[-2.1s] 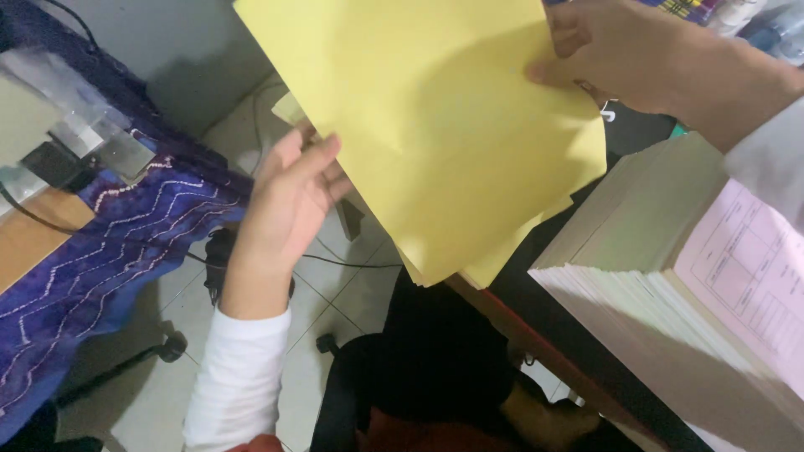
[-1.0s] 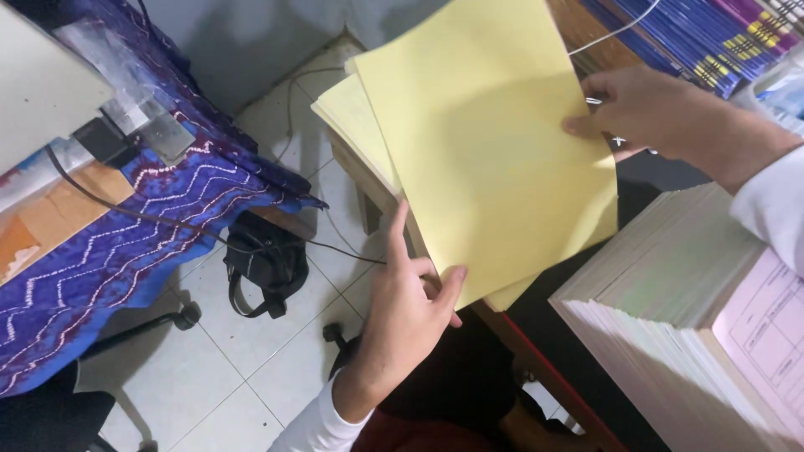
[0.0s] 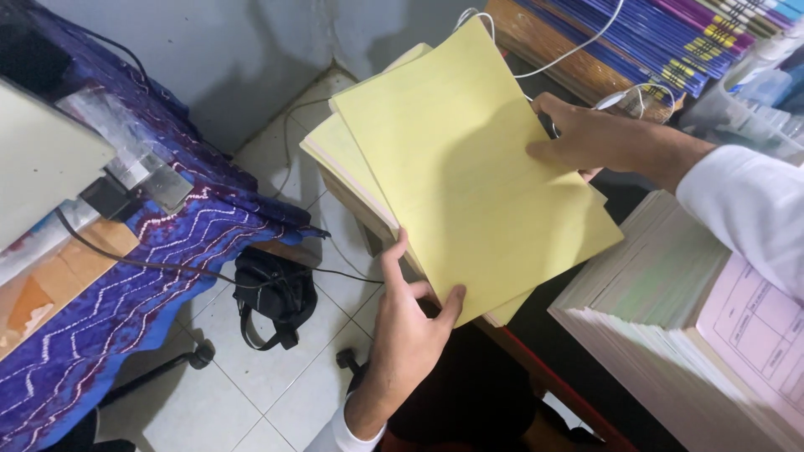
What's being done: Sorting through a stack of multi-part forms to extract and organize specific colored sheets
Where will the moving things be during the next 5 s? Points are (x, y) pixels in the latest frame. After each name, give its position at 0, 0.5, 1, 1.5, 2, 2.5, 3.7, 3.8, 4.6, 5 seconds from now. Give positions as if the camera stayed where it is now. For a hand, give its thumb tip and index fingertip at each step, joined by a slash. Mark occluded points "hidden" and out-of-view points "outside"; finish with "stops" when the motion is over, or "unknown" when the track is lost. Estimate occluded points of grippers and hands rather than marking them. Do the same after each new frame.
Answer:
bunch of yellow sheets: (475, 169) (472, 163) (458, 168) (456, 171) (451, 176) (497, 179) (516, 212) stops
sheaf of pink and yellow forms: (760, 329) (760, 329) (760, 329) (760, 329) (760, 329) (760, 329) (760, 329) (760, 329) outside (803, 320)
left hand: (462, 291)/(405, 233) (460, 290)/(405, 233) (446, 287)/(403, 232) (434, 285)/(394, 236) (451, 288)/(406, 234) (568, 337)/(532, 284) outside outside outside outside
right hand: (534, 150)/(531, 130) (532, 145)/(531, 129) (531, 140)/(532, 123) (531, 139)/(530, 127) (529, 130)/(542, 123) outside outside outside outside outside

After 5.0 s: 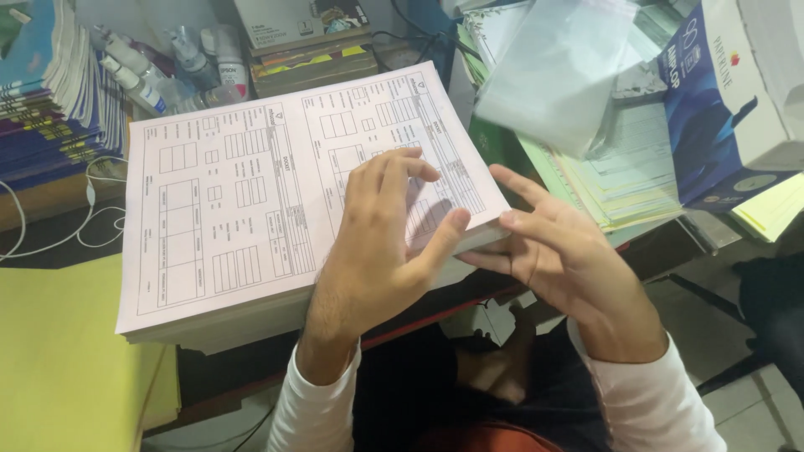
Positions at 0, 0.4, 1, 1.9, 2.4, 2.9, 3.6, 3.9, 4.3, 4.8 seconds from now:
sheaf of pink and yellow forms: (304, 195) (302, 201) (290, 205) stops
left hand: (464, 217)/(436, 182) (461, 212)/(432, 147) (396, 178)/(375, 151) (419, 190)/(417, 169) (462, 220)/(429, 177) (430, 198)/(422, 194) (465, 218)/(446, 172) (400, 193)/(435, 152) (445, 201)/(436, 188) (427, 190)/(401, 199)
right hand: (505, 214)/(486, 168) (503, 203)/(470, 152) (497, 212)/(484, 156) (485, 204)/(478, 218) (475, 205)/(502, 225) (485, 201)/(482, 223) (479, 203)/(495, 225) (486, 202)/(478, 224) (501, 207)/(479, 171) (484, 210)/(486, 169)

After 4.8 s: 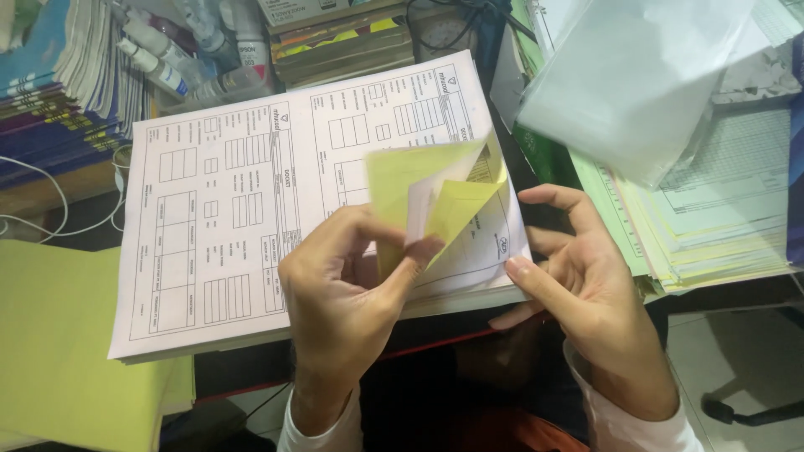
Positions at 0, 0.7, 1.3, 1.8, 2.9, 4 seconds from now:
left hand: (437, 240)/(403, 250) (419, 241)/(418, 239) (439, 251)/(421, 249) (437, 248)/(416, 244) (449, 258)/(421, 252) (444, 251)/(421, 253)
right hand: (510, 262)/(521, 202) (519, 257)/(498, 233) (505, 263)/(520, 211) (506, 254)/(519, 220) (507, 257)/(497, 235) (514, 252)/(489, 234)

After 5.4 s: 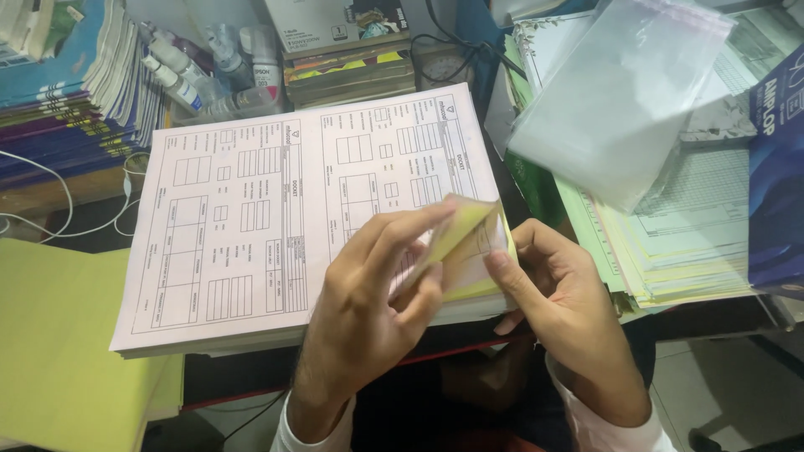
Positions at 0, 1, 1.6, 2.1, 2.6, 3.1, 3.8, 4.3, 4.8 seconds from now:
left hand: (434, 265)/(442, 212) (420, 246)/(414, 205) (411, 274)/(426, 209) (431, 249)/(403, 275) (438, 261)/(415, 270) (434, 260)/(411, 260) (411, 243)/(415, 205) (440, 267)/(433, 205) (453, 257)/(447, 205)
right hand: (490, 256)/(503, 276) (504, 275)/(486, 236) (497, 274)/(507, 219) (494, 274)/(509, 221) (483, 265)/(497, 223) (490, 260)/(487, 258) (495, 263)/(487, 231) (488, 258)/(510, 218) (493, 267)/(512, 217)

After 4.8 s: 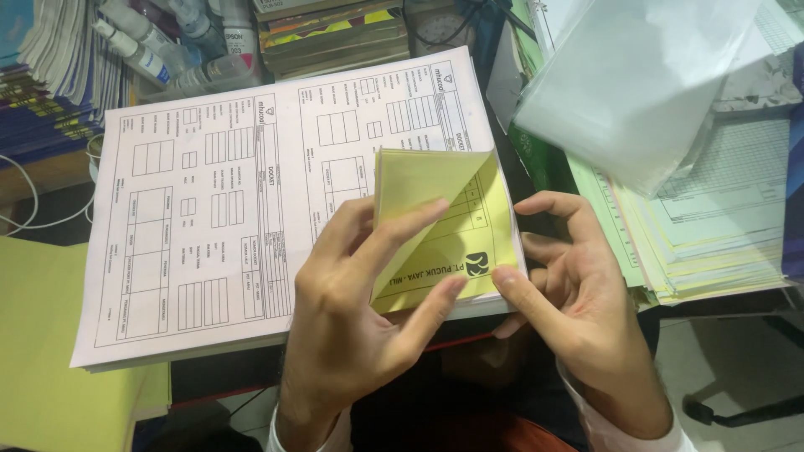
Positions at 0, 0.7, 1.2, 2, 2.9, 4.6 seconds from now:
sheaf of pink and yellow forms: (289, 203) (296, 204) (297, 206) (297, 211) (296, 209) (282, 219)
left hand: (449, 267)/(440, 205) (420, 267)/(396, 172) (477, 307)/(404, 177) (410, 267)/(447, 226) (408, 287)/(428, 196) (397, 252)/(378, 214)
right hand: (495, 273)/(518, 211) (493, 267)/(518, 208) (495, 262)/(524, 287) (501, 260)/(520, 289) (523, 277)/(499, 214) (502, 280)/(496, 201)

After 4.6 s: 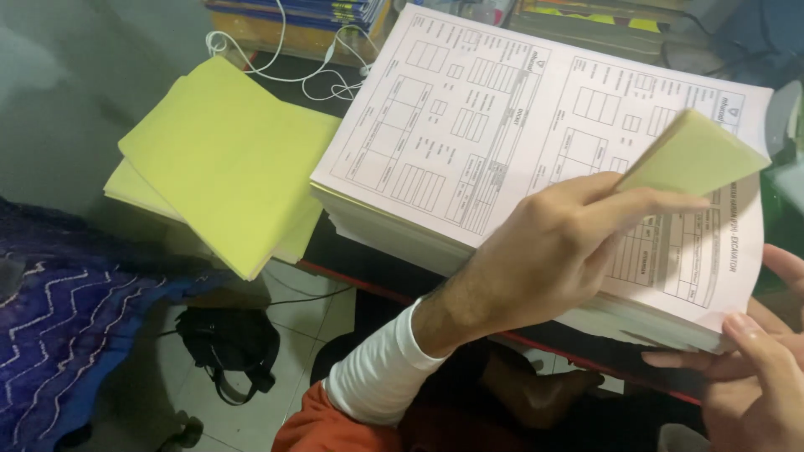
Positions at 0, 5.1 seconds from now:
sheaf of pink and yellow forms: (534, 157) (509, 160)
left hand: (646, 235)/(690, 188) (260, 201)/(244, 202)
right hand: (733, 316)/(756, 244) (627, 266)/(640, 236)

